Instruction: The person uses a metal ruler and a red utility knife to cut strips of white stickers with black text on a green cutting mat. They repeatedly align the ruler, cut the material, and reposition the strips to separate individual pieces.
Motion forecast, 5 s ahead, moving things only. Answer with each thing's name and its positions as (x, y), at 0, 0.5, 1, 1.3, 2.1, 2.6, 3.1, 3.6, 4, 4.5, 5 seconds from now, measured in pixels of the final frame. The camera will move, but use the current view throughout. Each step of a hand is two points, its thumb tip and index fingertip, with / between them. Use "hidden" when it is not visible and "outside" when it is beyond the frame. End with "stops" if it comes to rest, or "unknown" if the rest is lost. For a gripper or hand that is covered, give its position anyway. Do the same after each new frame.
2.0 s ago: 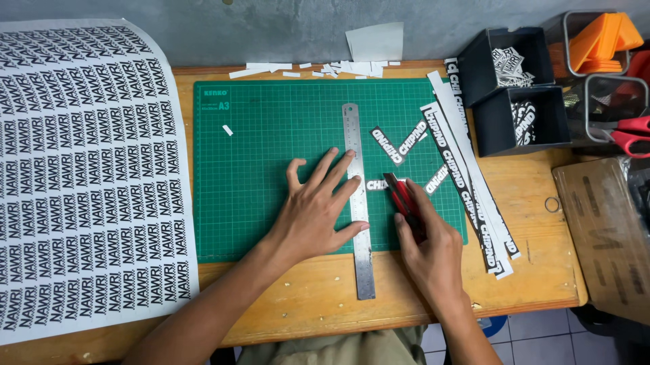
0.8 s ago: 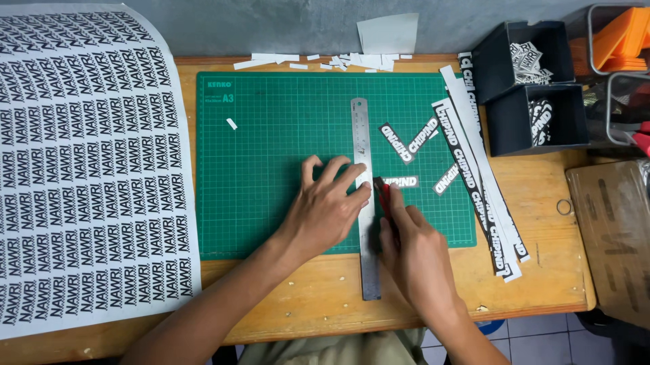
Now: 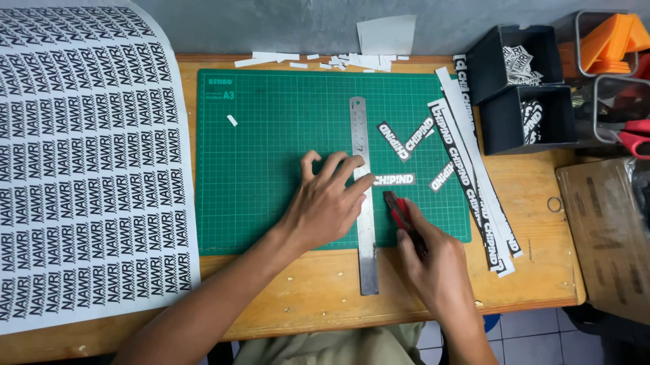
red utility knife: (402, 218) (409, 207) (393, 202) (392, 201) (392, 200) (427, 183) (437, 183) (426, 185) (430, 183) (563, 156) (500, 204)
small CHIPIND sticker: (393, 179) (395, 173) (394, 175) (395, 177) (396, 171) (404, 164) (405, 162) (403, 159) (413, 150) (558, 113) hidden
left hand: (360, 195)/(370, 179) (362, 193)/(379, 174) (361, 193)/(367, 181) (363, 194)/(368, 185) (363, 192)/(372, 189) (365, 196)/(379, 180) (379, 203)/(383, 174) (390, 210)/(396, 173) (400, 206)/(408, 172) (537, 176)/(555, 133) (433, 184)/(453, 175)
right hand: (404, 234)/(406, 199) (408, 222)/(412, 189) (394, 219)/(397, 185) (393, 219)/(394, 186) (394, 218)/(397, 184) (426, 206)/(433, 173) (435, 198)/(441, 172) (429, 199)/(429, 172) (430, 197)/(432, 169) (554, 166)/(568, 142) (499, 217)/(496, 190)

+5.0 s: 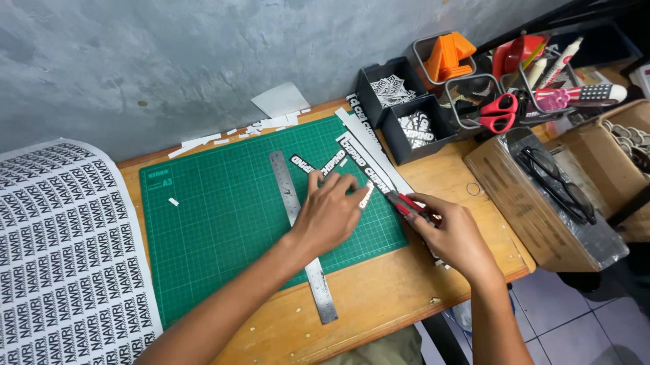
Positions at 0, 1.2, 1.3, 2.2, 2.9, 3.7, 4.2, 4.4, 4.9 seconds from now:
red utility knife: (408, 206) (429, 186) (401, 192) (363, 191) (360, 187) (415, 184) (340, 187) (368, 177) (469, 147)
small CHIPIND sticker: (304, 165) (304, 165) (304, 165) (304, 165) (304, 165) (309, 177) (313, 184) (338, 169) hidden
left hand: (351, 206)/(366, 193) (335, 169)/(347, 151) (318, 176)/(328, 158) (312, 186)/(320, 164) (321, 192)/(334, 177) (312, 181)/(316, 160) (303, 203)/(315, 178) (321, 198)/(340, 161) (370, 160)/(387, 122)
right hand: (409, 217)/(404, 194) (429, 194)/(422, 175) (398, 196)/(392, 178) (365, 196)/(361, 184) (359, 195)/(357, 176) (410, 192)/(409, 173) (342, 195)/(335, 178) (362, 186)/(357, 162) (464, 155)/(469, 131)

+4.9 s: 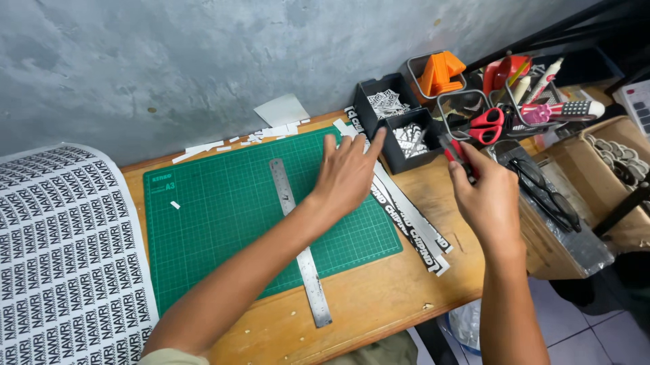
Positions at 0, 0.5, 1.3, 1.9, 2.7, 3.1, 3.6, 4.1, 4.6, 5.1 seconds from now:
red utility knife: (458, 157) (385, 194) (361, 204) (346, 195) (357, 187) (350, 190) (344, 185) (345, 172) (328, 186) (300, 231)
long CHIPIND sticker strip: (393, 210) (382, 205) (366, 213) (354, 208) (340, 197) (343, 194) (343, 194) (333, 197) (299, 202) (232, 193)
left hand: (365, 169)/(381, 133) (354, 217)/(367, 200) (312, 242)/(321, 218) (297, 252)/(307, 229) (294, 251)/(301, 229) (296, 251)/(302, 229) (296, 251)/(301, 230) (298, 250)/(302, 227) (302, 246)/(295, 217) (244, 217)/(239, 203)
right hand: (453, 165)/(458, 142) (388, 207)/(389, 190) (363, 220)/(365, 196) (348, 208)/(350, 186) (354, 201)/(366, 187) (355, 207)/(363, 189) (349, 200)/(356, 183) (339, 190)/(350, 178) (310, 209)/(323, 198) (294, 249)/(308, 228)

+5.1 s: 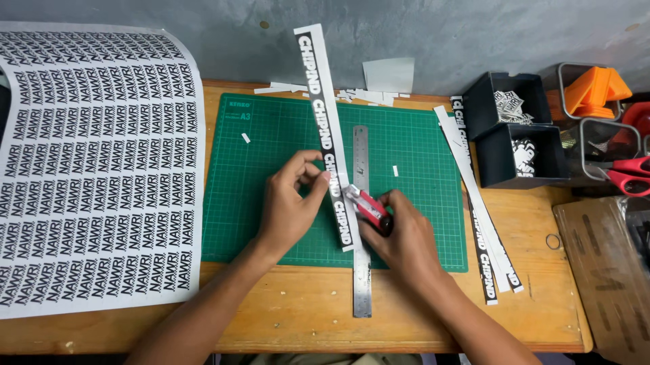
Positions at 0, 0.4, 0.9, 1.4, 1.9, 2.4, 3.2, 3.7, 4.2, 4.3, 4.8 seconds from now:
metal ruler: (362, 220) (379, 214) (387, 204) (386, 193) (387, 191) (405, 183) (393, 211) (400, 210) stops
red utility knife: (370, 209) (370, 208) (373, 205) (413, 180) (416, 178) (437, 172) (403, 189) (426, 178) (429, 163) stops
long CHIPIND sticker strip: (328, 145) (335, 159) (340, 187) (353, 201) (353, 212) (352, 213) (321, 194) (321, 194) stops
left hand: (325, 175)/(325, 159) (324, 187)/(324, 167) (331, 203)/(335, 174) (346, 226)/(345, 180) (355, 231)/(354, 188) (354, 227)/(356, 184) (321, 201)/(337, 197) (325, 211)/(338, 195) (412, 208)/(399, 157) (415, 210)/(399, 156) (398, 204)/(395, 156)
right hand: (357, 226)/(379, 209) (374, 233)/(390, 216) (383, 229)/(396, 210) (393, 202)/(392, 178) (392, 196)/(395, 173) (408, 189)/(412, 165) (404, 214)/(403, 186) (425, 201)/(427, 179) (424, 181)/(430, 163) stops

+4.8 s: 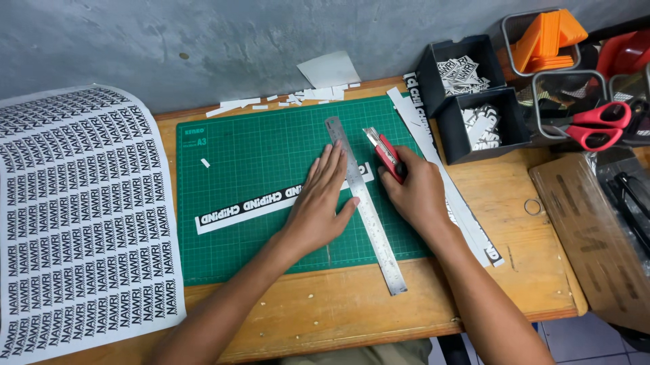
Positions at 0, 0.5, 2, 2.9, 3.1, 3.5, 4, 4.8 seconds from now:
red utility knife: (386, 155) (386, 158) (385, 159) (386, 159) (390, 161) (383, 179) (375, 184) (380, 182)
left hand: (357, 202)/(346, 154) (371, 202)/(358, 150) (376, 206)/(354, 150) (380, 208)/(363, 170) (380, 209)/(365, 175) (379, 223)/(364, 179) (372, 224)/(362, 188) (374, 224)/(362, 184)
right hand: (384, 173)/(386, 152) (385, 174)/(388, 153) (386, 174)/(386, 155) (385, 175)/(388, 156) (384, 175)/(389, 157) (387, 200)/(387, 164) (384, 206)/(378, 164) (386, 200)/(382, 162)

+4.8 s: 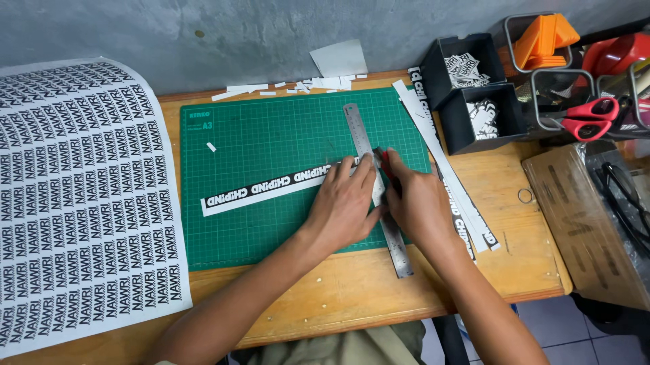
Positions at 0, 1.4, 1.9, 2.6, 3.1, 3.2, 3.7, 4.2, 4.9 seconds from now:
metal ruler: (377, 190) (379, 191) (399, 182) (402, 181) (403, 183) (403, 182) (404, 186) (406, 176) (356, 177)
red utility knife: (387, 170) (389, 165) (411, 163) (413, 163) (410, 161) (407, 160) (410, 163) (392, 155) (365, 142)
long CHIPIND sticker strip: (289, 184) (292, 184) (290, 186) (283, 195) (326, 177) (327, 181) (334, 174) (319, 199) (275, 184)
left hand: (381, 211)/(370, 172) (342, 178)/(342, 151) (328, 179)/(333, 158) (323, 172)/(324, 172) (346, 149)/(355, 137) (346, 147)/(353, 135) (330, 135)/(333, 126) (299, 192)/(225, 169) (329, 211)/(307, 169)
right hand: (393, 188)/(389, 152) (368, 186)/(397, 140) (398, 188)/(428, 131) (402, 189)/(428, 135) (406, 185)/(427, 137) (405, 184)/(423, 140) (411, 182)/(424, 129) (411, 178)/(411, 129) (358, 167)/(364, 136)

